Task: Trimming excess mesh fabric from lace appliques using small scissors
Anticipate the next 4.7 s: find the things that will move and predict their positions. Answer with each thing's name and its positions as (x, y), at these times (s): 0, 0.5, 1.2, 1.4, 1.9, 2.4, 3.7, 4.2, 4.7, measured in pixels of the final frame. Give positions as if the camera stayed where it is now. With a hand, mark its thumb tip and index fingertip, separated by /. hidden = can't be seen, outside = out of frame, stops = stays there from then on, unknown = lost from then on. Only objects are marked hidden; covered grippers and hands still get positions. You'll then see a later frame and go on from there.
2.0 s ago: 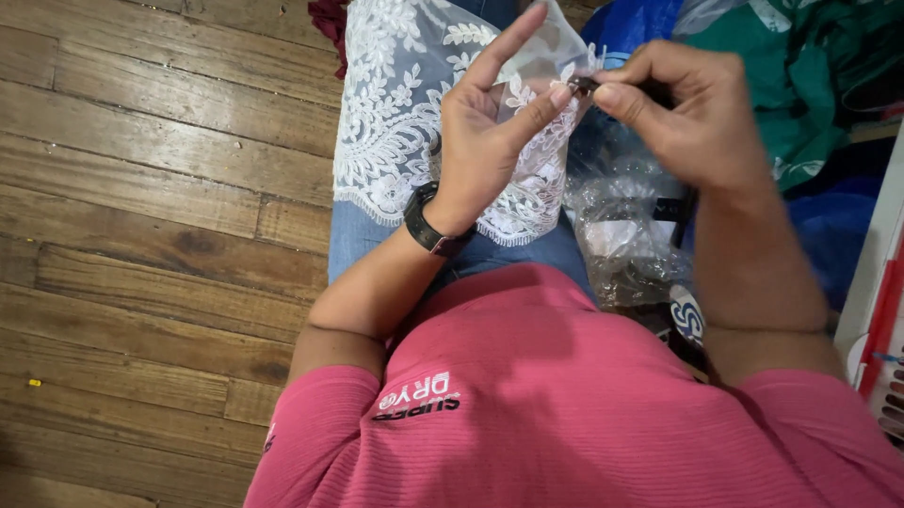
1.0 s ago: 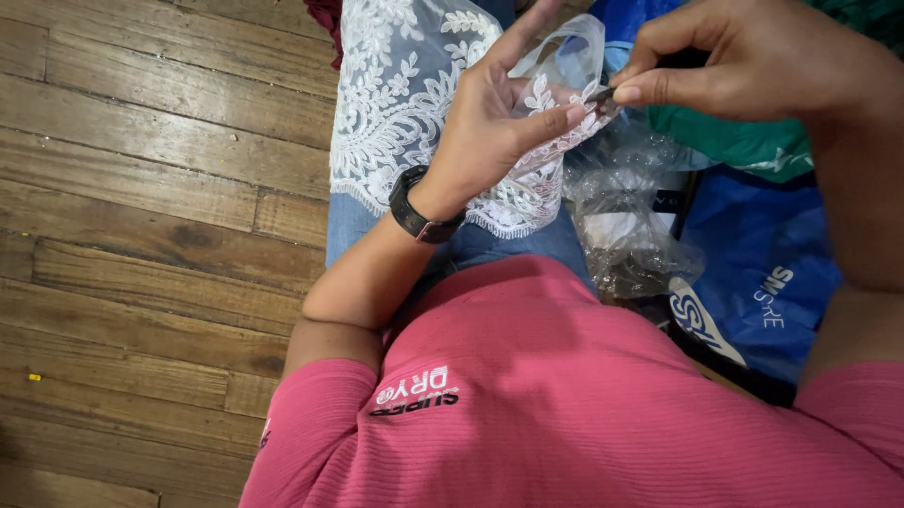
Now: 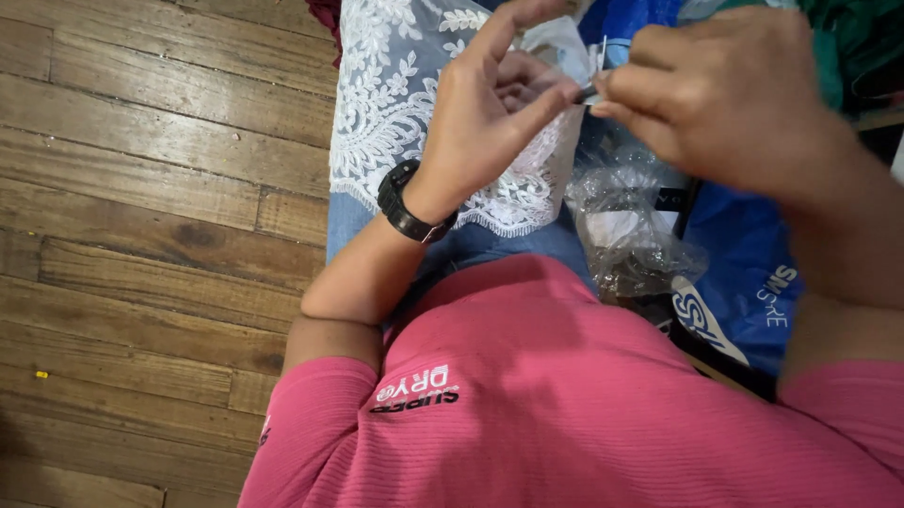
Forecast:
white embroidered lace fabric: (412, 119) (405, 120) (414, 121) (413, 122) (410, 119) (409, 120) (406, 101) (433, 83) (528, 133)
small black thread snips: (596, 90) (602, 111) (566, 102) (569, 103) (581, 100) (609, 113) (782, 25) (729, 17) (693, 62)
left hand: (582, 93)/(554, 5) (554, 84)/(522, 2) (535, 95)/(492, 25) (537, 93)/(489, 20) (549, 92)/(487, 4) (562, 104)/outside (570, 91)/(548, 80) (593, 132)/(562, 111) (561, 35)/outside
right hand: (593, 100)/(629, 93) (575, 104)/(592, 100) (554, 106)/(569, 89) (556, 101)/(568, 95) (570, 100)/(576, 101) (585, 103)/(594, 108) (705, 37)/outside (652, 55)/(678, 29) (620, 86)/(644, 76)

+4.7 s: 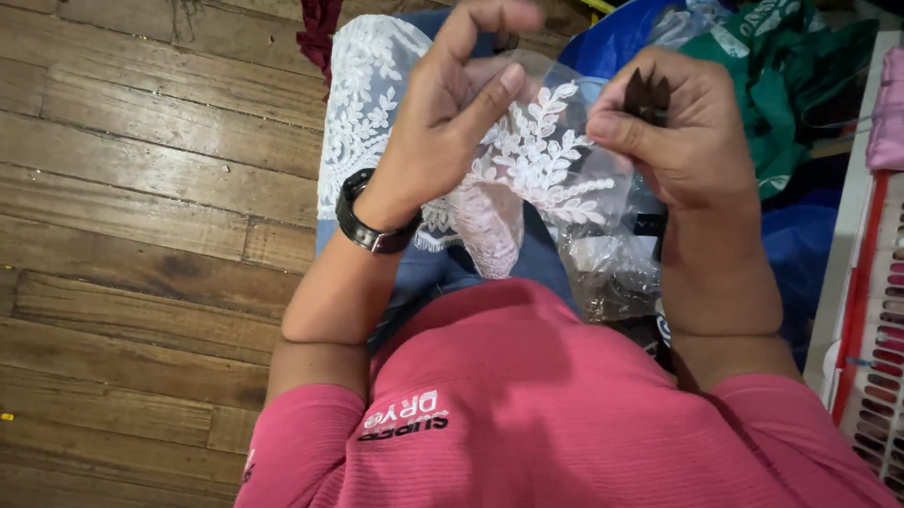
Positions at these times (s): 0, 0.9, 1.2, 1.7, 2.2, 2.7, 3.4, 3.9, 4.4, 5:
white embroidered lace fabric: (501, 162) (380, 126) (379, 125) (381, 122) (381, 117) (390, 142) (394, 144) (393, 150) stops
small black thread snips: (647, 99) (589, 128) (567, 144) (585, 135) (628, 113) (591, 135) (555, 143) (551, 138) (551, 139) (559, 144)
left hand: (525, 76)/(526, 34) (499, 117)/(502, 79) (519, 130)/(511, 107) (514, 117)/(499, 102) (523, 113)/(493, 98) (520, 109)/(500, 88) (527, 114)/(502, 100) (531, 128)/(497, 107) (528, 126)/(492, 112) (534, 137)/(489, 119)
right hand: (584, 120)/(605, 111) (541, 126)/(555, 114) (520, 158)/(536, 130) (541, 148)/(554, 133) (617, 120)/(631, 82) (591, 140)/(590, 120) (562, 143)/(549, 141) (557, 140)/(557, 146) (558, 140)/(562, 155) (559, 146)/(565, 157)

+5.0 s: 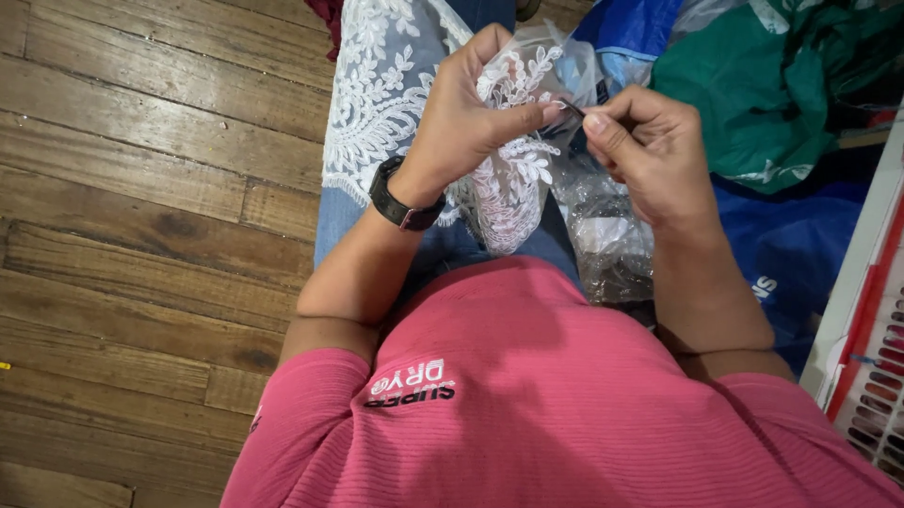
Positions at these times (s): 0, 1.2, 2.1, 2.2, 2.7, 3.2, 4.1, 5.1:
white embroidered lace fabric: (404, 116) (403, 118) (400, 115) (399, 102) (389, 97) (396, 107) (406, 109) (399, 116)
small black thread snips: (588, 117) (615, 119) (616, 114) (620, 111) (598, 109) (587, 96) (576, 89) (607, 81)
left hand: (565, 107)/(517, 83) (563, 123)/(544, 80) (561, 119)/(545, 75) (554, 101)/(535, 52) (546, 80)/(511, 55) (541, 66)/(495, 63) (537, 66)/(499, 58) (552, 90)/(502, 58)
right hand: (588, 119)/(593, 132) (581, 127)/(592, 131) (578, 120)/(594, 130) (581, 111)/(598, 123) (572, 99)/(580, 98) (566, 88)/(567, 87) (560, 81)/(565, 86) (587, 84)/(600, 92)

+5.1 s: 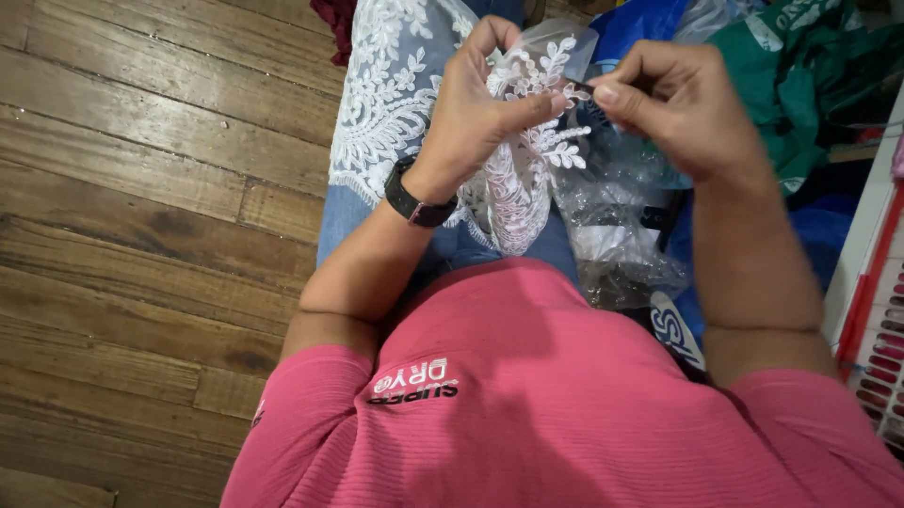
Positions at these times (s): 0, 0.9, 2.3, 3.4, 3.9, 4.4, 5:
white embroidered lace fabric: (412, 116) (404, 88) (416, 115) stops
small black thread snips: (613, 89) (616, 82) (648, 67) (656, 86) (640, 109) (624, 117) (619, 115)
left hand: (562, 95)/(514, 63) (567, 106)/(522, 68) (579, 60)/(568, 78) (602, 114)/(586, 76) (591, 113)/(578, 24) (583, 107)/(557, 7) (588, 110)/outside
right hand: (593, 92)/(606, 99) (596, 94)/(612, 107) (608, 99)/(618, 109) (624, 125)/(621, 123) (607, 116)/(620, 105) (601, 114)/(611, 106) (599, 113)/(607, 112)

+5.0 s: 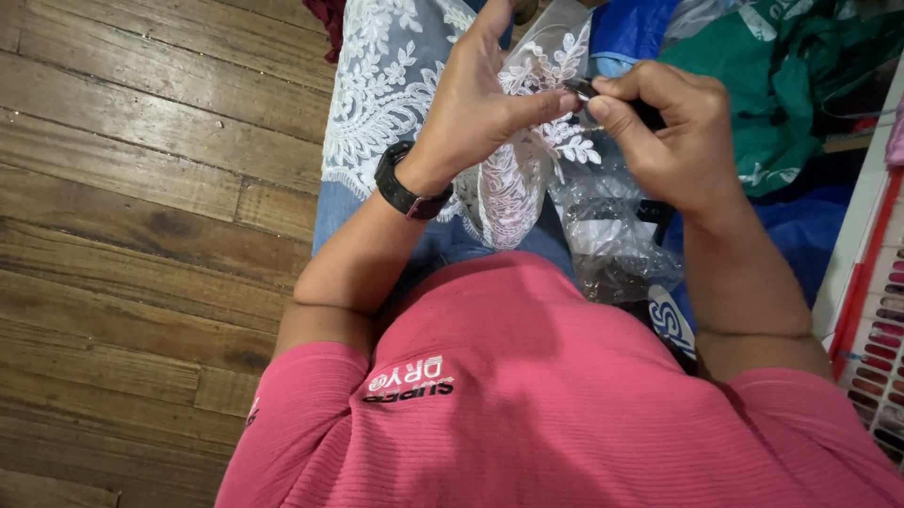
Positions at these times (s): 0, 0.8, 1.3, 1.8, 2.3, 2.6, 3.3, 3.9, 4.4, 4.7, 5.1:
white embroidered lace fabric: (410, 110) (413, 108) (388, 71) (364, 71) (367, 89) (369, 96) (381, 98) (390, 96) (395, 99) stops
small black thread snips: (613, 100) (623, 98) (585, 68) (665, 60) (550, 101) (535, 110) (557, 102) (557, 89) (554, 90) (552, 86) (566, 90)
left hand: (582, 95)/outside (587, 103)/outside (566, 68)/outside (523, 38)/outside (492, 19)/outside (497, 21)/outside (508, 42)/outside (525, 62)/outside (525, 69)/outside (521, 69)/(487, 2) (531, 72)/outside
right hand: (593, 98)/(601, 97) (592, 99)/(609, 91) (600, 60)/(607, 58) (644, 88)/(638, 34) (538, 112)/(530, 74) (521, 113)/(517, 74) (543, 106)/(546, 68) (542, 86)/(546, 61) (539, 85)/(543, 66) (539, 81)/(540, 76) (551, 79)/(549, 71)

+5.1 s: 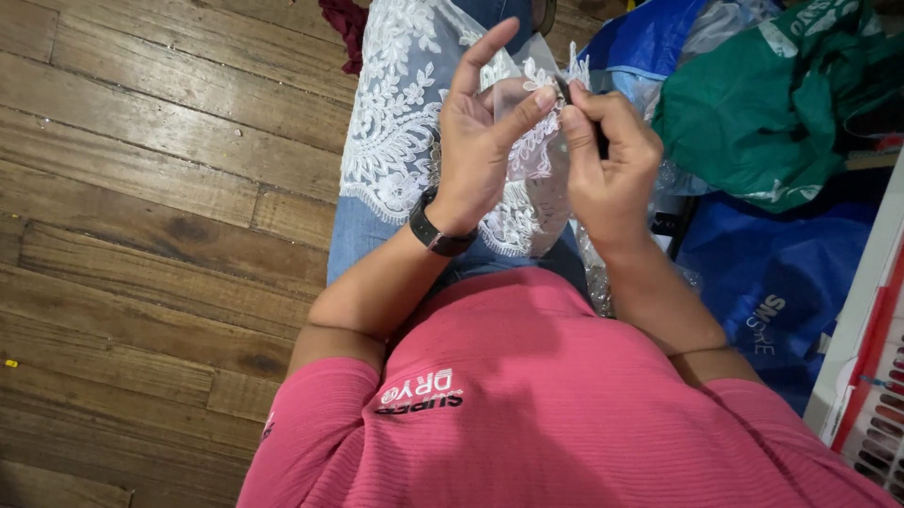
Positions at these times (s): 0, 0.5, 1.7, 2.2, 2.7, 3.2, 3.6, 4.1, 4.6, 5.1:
small black thread snips: (583, 120) (597, 128) (607, 129) (600, 129) (597, 129) (590, 131) (597, 134) (616, 137) (620, 129) (623, 124)
left hand: (549, 103)/(510, 27) (565, 107)/(510, 15) (567, 114)/(508, 10) (563, 118)/(506, 16) (567, 120)/(506, 12) (555, 113)/(491, 15) (562, 120)/(504, 17) (567, 130)/(506, 19) (572, 141)/(502, 16) (579, 149)/(517, 18)
right hand: (569, 109)/(567, 100) (581, 124)/(578, 107) (588, 125)/(591, 122) (581, 126)/(583, 122) (580, 125)/(581, 119) (573, 127)/(574, 121) (580, 129)/(581, 130) (583, 134)/(589, 124) (595, 135)/(602, 124) (613, 142)/(610, 129)

